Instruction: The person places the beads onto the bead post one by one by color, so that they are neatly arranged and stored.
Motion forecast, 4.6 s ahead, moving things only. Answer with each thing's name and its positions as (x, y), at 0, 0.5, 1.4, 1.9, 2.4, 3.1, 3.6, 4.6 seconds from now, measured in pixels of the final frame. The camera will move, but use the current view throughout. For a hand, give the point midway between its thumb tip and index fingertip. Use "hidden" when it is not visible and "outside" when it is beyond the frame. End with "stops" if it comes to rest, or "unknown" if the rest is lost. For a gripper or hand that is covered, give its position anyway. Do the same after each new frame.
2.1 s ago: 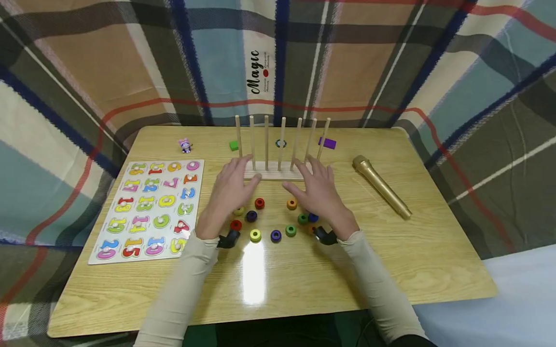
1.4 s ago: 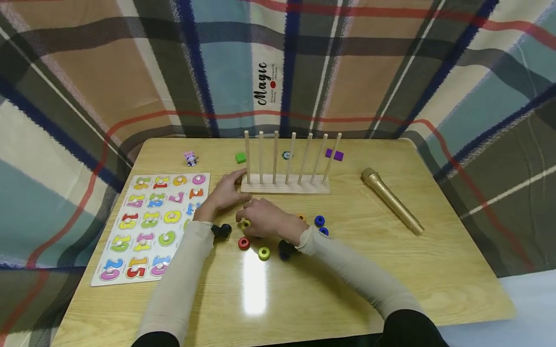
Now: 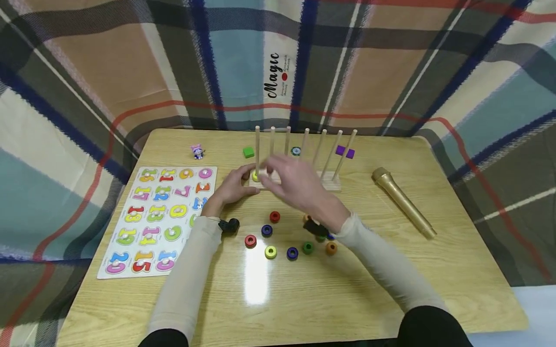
yellow bead: (270, 252) (268, 254) (257, 128) (257, 172) stops
red bead: (275, 217) (275, 217) (275, 217) (275, 217) (278, 217) (274, 126) (271, 163) (270, 178)
red bead: (250, 241) (250, 241) (250, 241) (250, 241) (250, 241) (250, 241) (250, 241) (270, 163)
right hand: (252, 176) (262, 253) (248, 129) (262, 182) (269, 217) (265, 128) (263, 132) (264, 169)

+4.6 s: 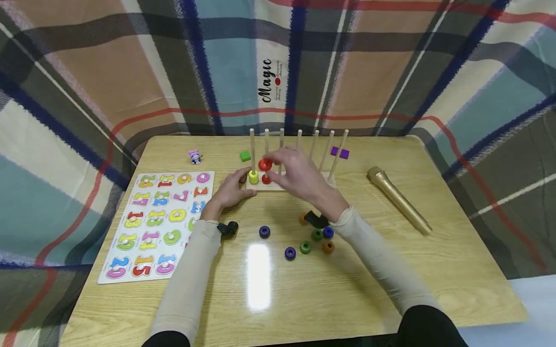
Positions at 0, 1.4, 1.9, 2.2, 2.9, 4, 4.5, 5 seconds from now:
dark purple bead: (264, 231) (264, 231) (272, 192) (284, 131) (280, 150) (279, 179) stops
dark purple bead: (290, 254) (290, 254) (290, 254) (290, 254) (290, 254) (286, 180) (284, 131) (282, 133)
right hand: (258, 170) (256, 231) (265, 194) (277, 134) (277, 131) (277, 183) (277, 130) (275, 131)

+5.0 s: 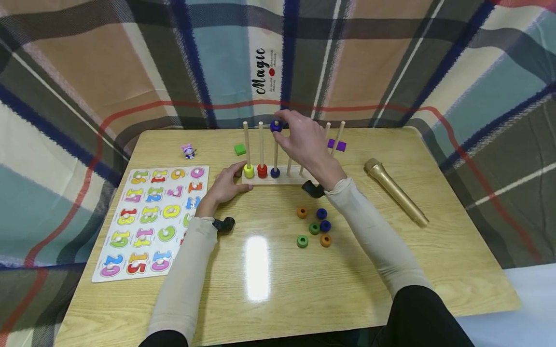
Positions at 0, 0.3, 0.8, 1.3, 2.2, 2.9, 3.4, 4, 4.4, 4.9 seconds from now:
dark purple bead: (276, 126) (275, 168) stops
green bead: (302, 241) (302, 241) (302, 241) (294, 205) (294, 125) (287, 174) stops
green bead: (314, 228) (314, 228) (314, 228) (314, 228) (314, 228) (311, 227) (307, 201) (295, 122) (292, 130) (288, 169)
right hand: (269, 124) (275, 133) (290, 223) (286, 209) (287, 126) (303, 222) (296, 204) (287, 120) (287, 122) (291, 165)

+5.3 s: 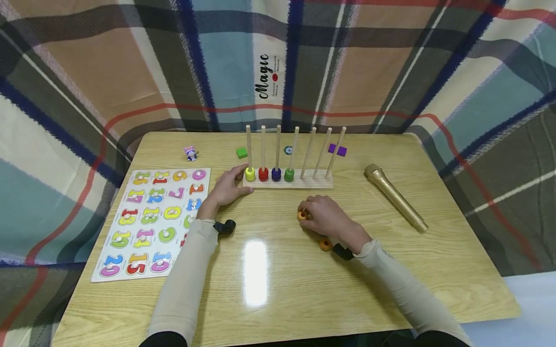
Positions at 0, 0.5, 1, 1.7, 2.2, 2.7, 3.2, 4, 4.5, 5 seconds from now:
orange bead: (302, 215) (316, 156) (316, 128) (302, 177) stops
orange bead: (326, 245) (326, 245) (326, 245) (326, 245) (323, 231) (320, 218) (317, 127) (302, 172) stops
blue bead: (322, 218) (322, 218) (322, 218) (322, 218) (322, 218) (322, 218) (322, 218) (322, 218) (324, 193) (325, 169)
right hand: (294, 218) (308, 160) (310, 127) (318, 137) (317, 231) (311, 221) (309, 129) (309, 136) (315, 215) (316, 171)

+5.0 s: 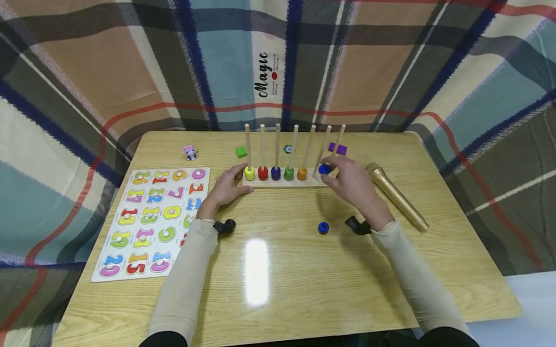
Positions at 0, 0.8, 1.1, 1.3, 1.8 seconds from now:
blue bead: (325, 169) (328, 129) (313, 175) stops
right hand: (316, 170) (322, 129) (325, 130) (318, 169) (316, 233)

